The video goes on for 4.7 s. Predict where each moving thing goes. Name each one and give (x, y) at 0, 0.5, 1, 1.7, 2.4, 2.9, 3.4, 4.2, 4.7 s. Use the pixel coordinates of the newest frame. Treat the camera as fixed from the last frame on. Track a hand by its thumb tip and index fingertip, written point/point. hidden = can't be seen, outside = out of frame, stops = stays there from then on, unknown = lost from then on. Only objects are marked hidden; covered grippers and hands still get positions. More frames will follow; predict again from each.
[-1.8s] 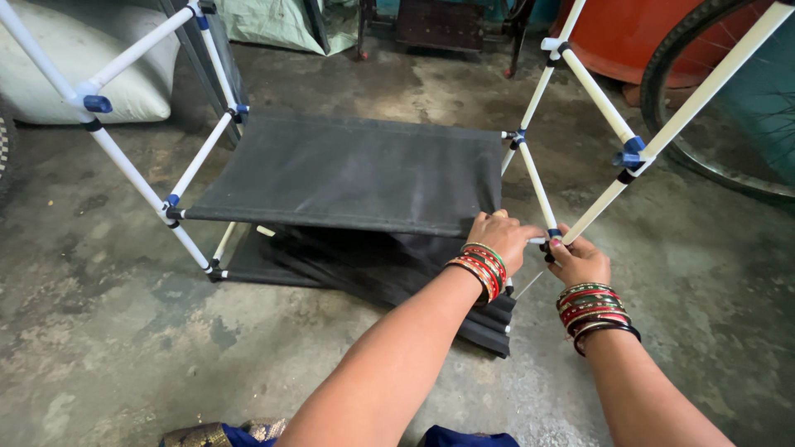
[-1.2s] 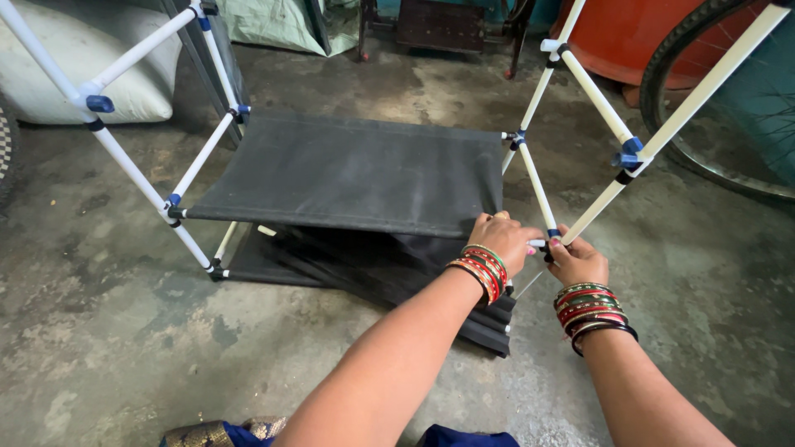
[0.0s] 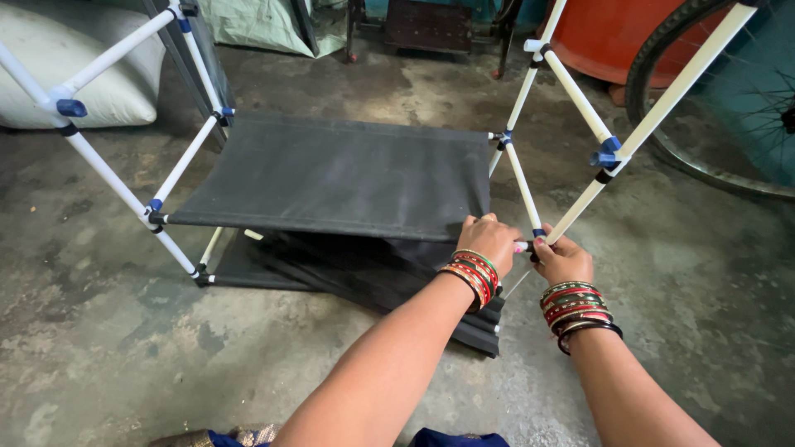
left hand: (513, 243)/(517, 244) (512, 245)/(510, 248) (514, 248)/(508, 251) (502, 250)/(506, 252) (508, 247)/(506, 250) (458, 252)/(455, 211) (171, 235)/(167, 232) (134, 183)/(168, 187) (152, 189)/(170, 186)
right hand: (537, 240)/(541, 227) (534, 241)/(539, 228) (534, 244)/(540, 231) (531, 242)/(533, 239) (528, 241)/(534, 235) (521, 235)/(527, 235) (531, 236)/(526, 222) (553, 189)/(505, 215) (529, 191)/(502, 218)

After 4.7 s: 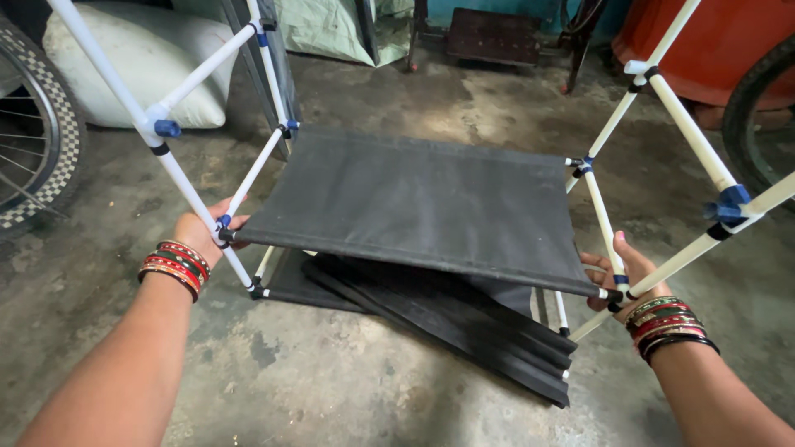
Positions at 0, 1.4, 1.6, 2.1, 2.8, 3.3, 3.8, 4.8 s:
left hand: (225, 203)/(240, 200) (217, 232)/(213, 237) (267, 216)/(254, 215) (275, 173)/(250, 162) (287, 134)/(282, 122) (312, 177)/(297, 160) (333, 217)/(326, 199) (411, 326)/(423, 315)
right hand: (619, 233)/(581, 259) (627, 246)/(596, 244) (568, 227)/(570, 230) (578, 199)/(602, 195) (575, 150)/(579, 161) (547, 191)/(580, 168) (541, 240)/(550, 229) (493, 371)/(499, 346)

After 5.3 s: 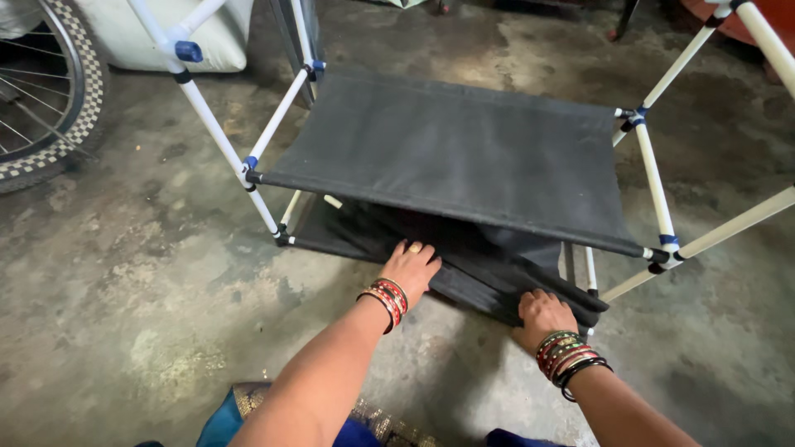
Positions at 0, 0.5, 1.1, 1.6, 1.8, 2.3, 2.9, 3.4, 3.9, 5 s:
folded black fabric shelf with white rods: (453, 271) (443, 274) (427, 284) (428, 313) (430, 303) (446, 295) (452, 293) (461, 303) (451, 242) (483, 162)
left hand: (426, 286)/(438, 260) (413, 276)/(421, 271) (398, 276)/(414, 264) (394, 308)/(405, 300) (401, 297)/(419, 280) (401, 281)/(423, 249) (411, 282)/(410, 280) (417, 291)/(419, 291) (377, 205)/(382, 202) (409, 160)/(425, 143)
right hand: (518, 329)/(526, 310) (539, 316)/(539, 285) (561, 332)/(568, 305) (532, 372)/(541, 332) (537, 359)/(541, 310) (526, 362)/(546, 318) (551, 352)/(550, 326) (615, 352)/(612, 324) (663, 293)/(667, 256) (624, 200)/(628, 153)

